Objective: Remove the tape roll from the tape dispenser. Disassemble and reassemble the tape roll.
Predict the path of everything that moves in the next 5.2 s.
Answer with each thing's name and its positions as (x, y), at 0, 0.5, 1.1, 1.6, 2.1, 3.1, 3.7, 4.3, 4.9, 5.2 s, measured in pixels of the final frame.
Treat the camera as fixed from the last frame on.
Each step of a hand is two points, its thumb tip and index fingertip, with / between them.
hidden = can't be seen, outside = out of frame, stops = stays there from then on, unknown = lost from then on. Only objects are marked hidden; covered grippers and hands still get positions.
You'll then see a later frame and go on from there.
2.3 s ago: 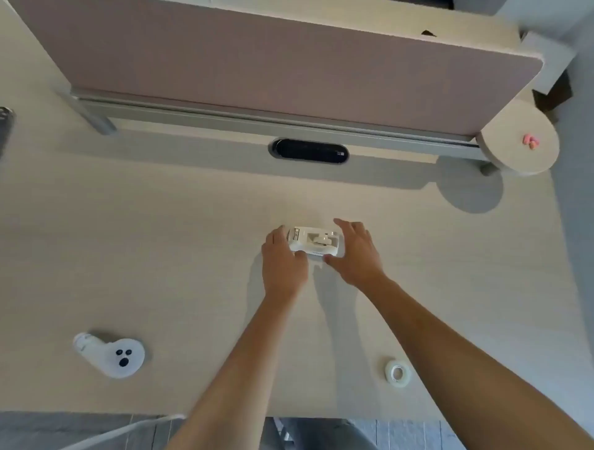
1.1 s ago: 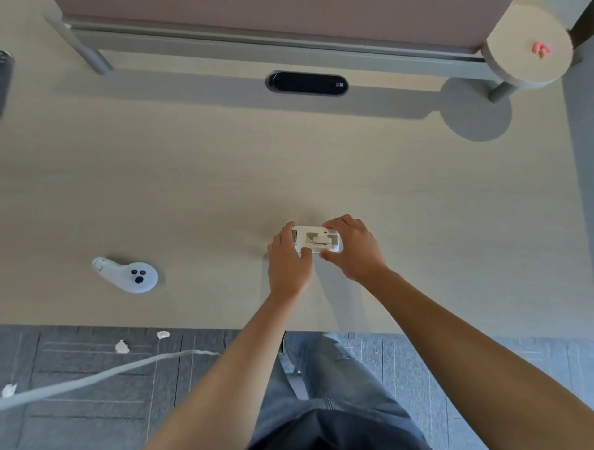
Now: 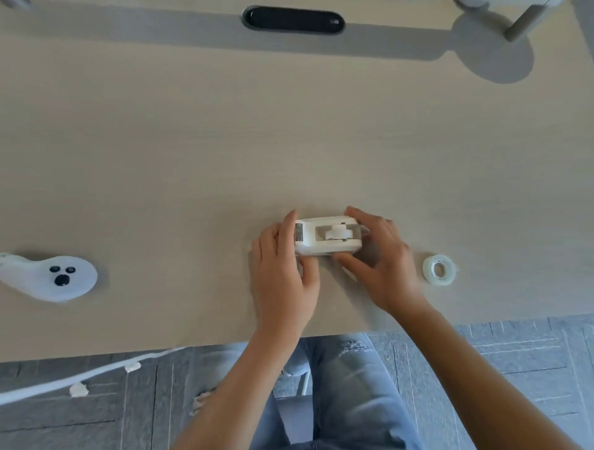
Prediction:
white tape dispenser: (327, 236) (328, 248) (331, 257) stops
thin, nearly empty tape roll: (338, 232) (339, 231) (338, 236) (353, 237) (383, 270) (432, 319) (422, 313) (419, 308) (417, 311) (425, 316)
small white plastic tape spindle: (339, 232) (340, 238) (339, 244) (353, 241) (384, 274) (434, 328) (426, 321) (426, 314) (427, 313) (437, 325)
left hand: (299, 256)/(289, 215) (319, 256)/(294, 223) (318, 255)/(295, 222) (320, 259)/(295, 225) (363, 298)/(362, 278) (421, 320)/(430, 328) (421, 324)/(425, 330) (416, 311)/(419, 319) (421, 321)/(418, 325) (426, 320)/(425, 329)
right hand: (339, 256)/(349, 214) (341, 260)/(357, 217) (343, 241)/(341, 237) (356, 236)/(356, 234) (402, 271)/(392, 268) (460, 352)/(438, 318) (433, 321)/(445, 310) (427, 319)/(438, 305) (432, 320)/(440, 309) (436, 333)/(445, 321)

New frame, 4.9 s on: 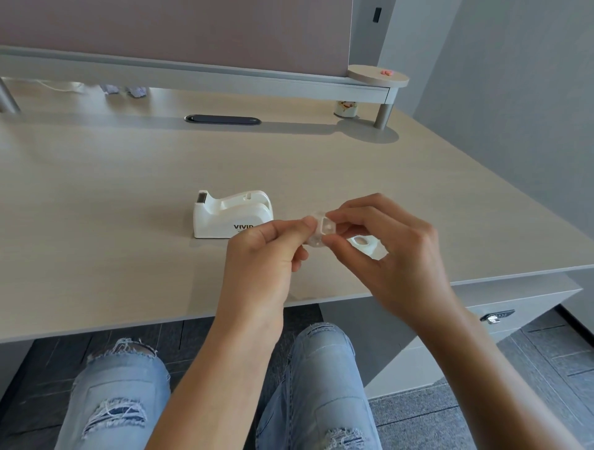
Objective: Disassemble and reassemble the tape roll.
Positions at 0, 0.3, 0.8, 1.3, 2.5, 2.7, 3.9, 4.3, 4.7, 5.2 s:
thin, nearly empty tape roll: (318, 230) (330, 238) (346, 260) (365, 267) (360, 268) stops
full clear tape roll: (364, 243) (364, 243) (364, 243) (364, 243) (353, 208) (342, 208) (328, 215) (328, 214) (329, 211) (294, 210)
small white plastic tape spindle: (327, 226) (340, 236) (410, 247) (404, 239) (403, 229) (395, 215) (336, 213) (337, 214) (333, 214) (294, 211)
left hand: (314, 220)/(317, 234) (326, 231)/(329, 243) (346, 246)/(340, 245) (362, 248)/(361, 246) (339, 212)/(358, 215) (332, 212)/(348, 214) (323, 216)/(338, 210) (320, 218)/(333, 209) (317, 221)/(327, 207) (285, 216)/(291, 210)
right hand: (333, 231)/(338, 219) (340, 242)/(349, 233) (412, 242)/(415, 234) (408, 241)/(407, 228) (410, 232)/(408, 223) (400, 227)/(399, 210) (342, 220)/(344, 201) (348, 224)/(346, 199) (350, 209)/(342, 203) (309, 214)/(302, 208)

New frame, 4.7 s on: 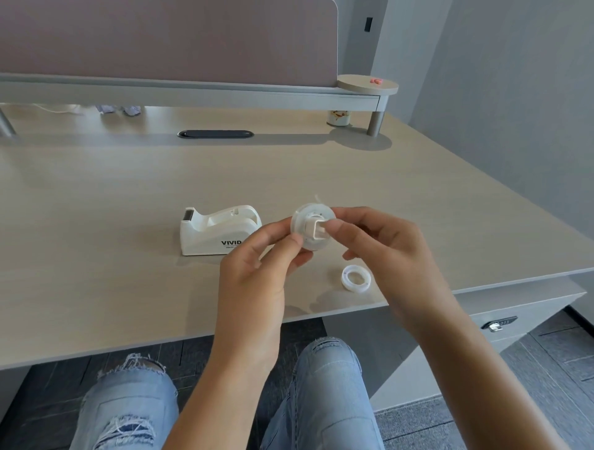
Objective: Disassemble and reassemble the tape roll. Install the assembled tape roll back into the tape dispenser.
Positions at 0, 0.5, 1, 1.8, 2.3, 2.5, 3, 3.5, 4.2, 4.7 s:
full clear tape roll: (313, 225) (276, 226) (238, 232) (253, 234) (249, 237) (246, 241) (246, 244) (252, 237) (245, 201) (240, 210)
small white plastic tape spindle: (316, 228) (275, 227) (235, 234) (252, 235) (247, 240) (245, 245) (245, 246) (250, 239) (241, 203) (238, 214)
left hand: (300, 237)/(310, 222) (266, 234)/(272, 227) (223, 238)/(234, 228) (240, 237)/(245, 230) (237, 241)/(239, 232) (232, 251)/(241, 240) (233, 252)/(241, 243) (237, 244)/(240, 233) (214, 228)/(179, 202) (218, 229)/(182, 200)
right hand: (334, 223)/(326, 217) (290, 231)/(284, 224) (249, 235)/(250, 230) (262, 238)/(263, 231) (254, 242)/(252, 236) (253, 246)/(249, 241) (255, 246)/(252, 245) (258, 241)/(259, 229) (240, 204)/(247, 197) (239, 213)/(242, 206)

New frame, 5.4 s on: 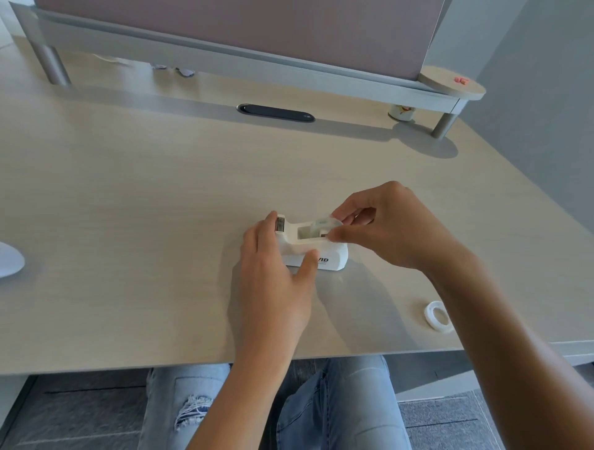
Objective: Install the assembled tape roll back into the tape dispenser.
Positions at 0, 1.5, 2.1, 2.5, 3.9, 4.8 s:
left hand: (315, 249)/(278, 210) (316, 249)/(281, 211) (315, 248)/(281, 211) (316, 249)/(282, 212) (312, 250)/(277, 207) (332, 215)/(331, 224)

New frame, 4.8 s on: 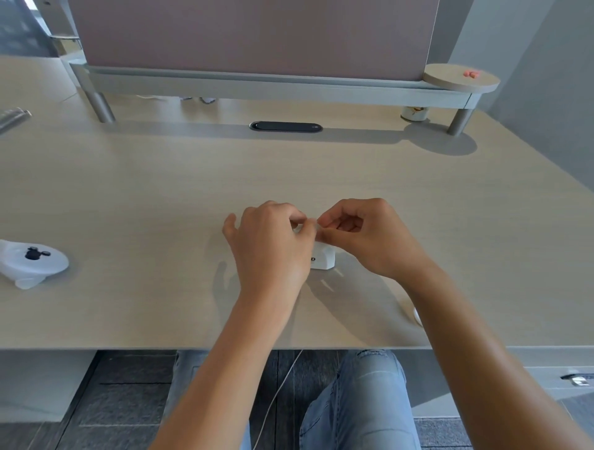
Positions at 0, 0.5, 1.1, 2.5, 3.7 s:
left hand: (310, 216)/(310, 224) (290, 213)/(295, 220) (259, 214)/(266, 223) (232, 231)/(237, 237) (259, 229)/(244, 226)
right hand: (316, 232)/(322, 229) (311, 232)/(313, 225) (303, 232)/(307, 225) (295, 230)/(298, 227) (296, 230)/(299, 226)

